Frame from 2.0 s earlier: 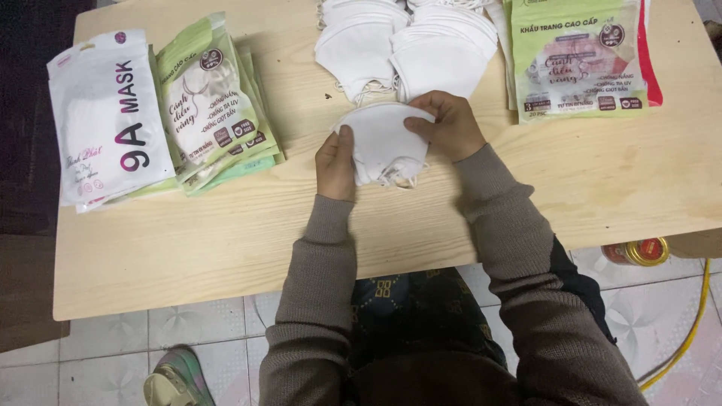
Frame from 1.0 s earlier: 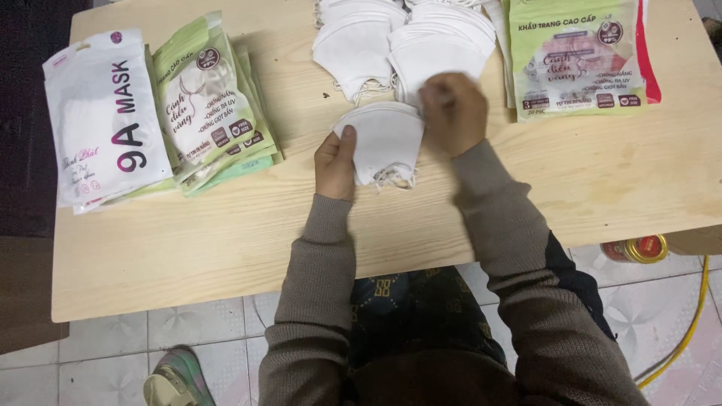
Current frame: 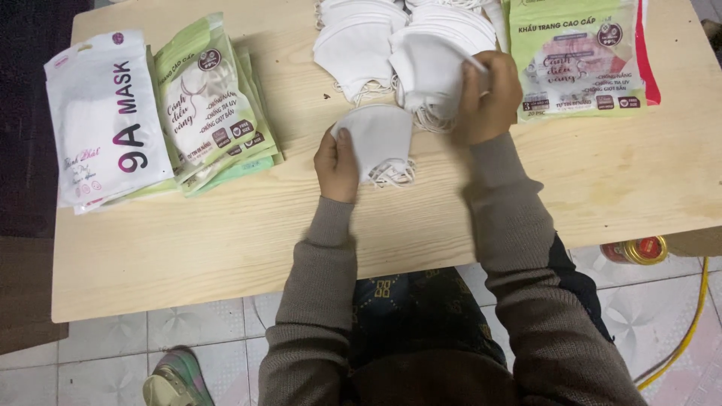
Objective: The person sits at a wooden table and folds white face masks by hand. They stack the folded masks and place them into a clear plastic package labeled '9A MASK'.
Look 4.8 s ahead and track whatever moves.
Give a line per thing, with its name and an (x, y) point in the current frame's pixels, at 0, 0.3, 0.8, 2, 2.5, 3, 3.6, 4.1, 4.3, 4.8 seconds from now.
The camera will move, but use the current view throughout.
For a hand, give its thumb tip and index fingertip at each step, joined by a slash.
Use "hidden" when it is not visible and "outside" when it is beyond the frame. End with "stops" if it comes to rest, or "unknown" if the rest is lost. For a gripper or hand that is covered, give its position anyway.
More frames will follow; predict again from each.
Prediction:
stack of folded white masks: (379, 141) (375, 152) (383, 152) (378, 157) (381, 149) (383, 143) (384, 143) (384, 153) (384, 153) (386, 145)
white face mask: (434, 68) (414, 110) (383, 138) hidden hidden hidden hidden hidden hidden hidden
white face mask: hidden hidden (436, 69) (396, 118) (381, 138) hidden hidden hidden hidden hidden
white face mask: hidden hidden hidden hidden (434, 73) (434, 73) (441, 66) (383, 139) (384, 141) hidden
right hand: (471, 63)/(474, 67) (437, 87)/(442, 86) (396, 116)/(402, 109) (422, 99)/(427, 98) (406, 110)/(409, 104) (449, 90)/(473, 48) (481, 58)/(483, 58) (409, 118)/(407, 112) (407, 119)/(406, 114) (444, 91)/(470, 46)

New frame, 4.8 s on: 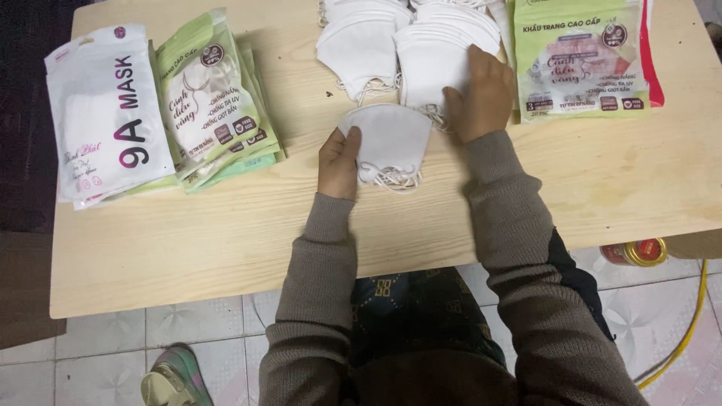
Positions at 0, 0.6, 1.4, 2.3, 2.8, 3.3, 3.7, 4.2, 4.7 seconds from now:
white face mask: (433, 72) (434, 76) (387, 134) hidden hidden hidden hidden hidden hidden
white face mask: hidden hidden (434, 71) (434, 71) (439, 74) (429, 88) (393, 133) (413, 106) (387, 138)
left hand: (356, 129)/(364, 118) (354, 129)/(361, 118) (345, 125)/(356, 118) (357, 131)/(361, 119) (358, 131)/(361, 120) (353, 129)/(362, 125) (342, 125)/(354, 116) (354, 132)/(346, 115) (347, 126)/(357, 116)
right hand: (447, 89)/(474, 45) (468, 73)/(467, 64) (418, 116)/(417, 110) (460, 83)/(474, 53) (475, 73)/(482, 65) (464, 81)/(470, 75) (422, 117)/(425, 106) (445, 86)/(451, 79) (410, 117)/(412, 109)

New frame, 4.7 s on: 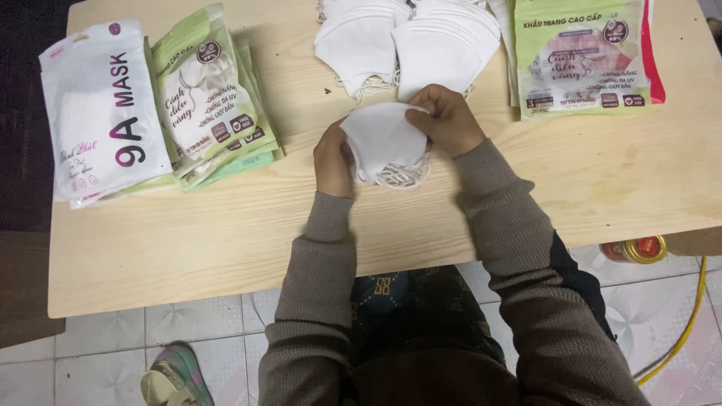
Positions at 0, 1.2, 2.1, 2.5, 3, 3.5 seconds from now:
stack of folded white masks: (386, 151) (386, 158) (388, 153) (404, 118) (430, 84) (428, 87)
white face mask: (386, 135) (404, 115) (337, 117) (333, 118) (377, 140) (379, 138)
left hand: (345, 124)/(355, 113) (344, 125)/(356, 118) (296, 120)/(302, 110) (295, 122)/(301, 111) (340, 129)/(350, 124) (341, 128)/(349, 121)
right hand: (409, 114)/(411, 106) (437, 85)/(442, 82) (389, 150)/(394, 99) (399, 124)/(407, 80) (440, 88)/(461, 49) (455, 73)/(460, 77)

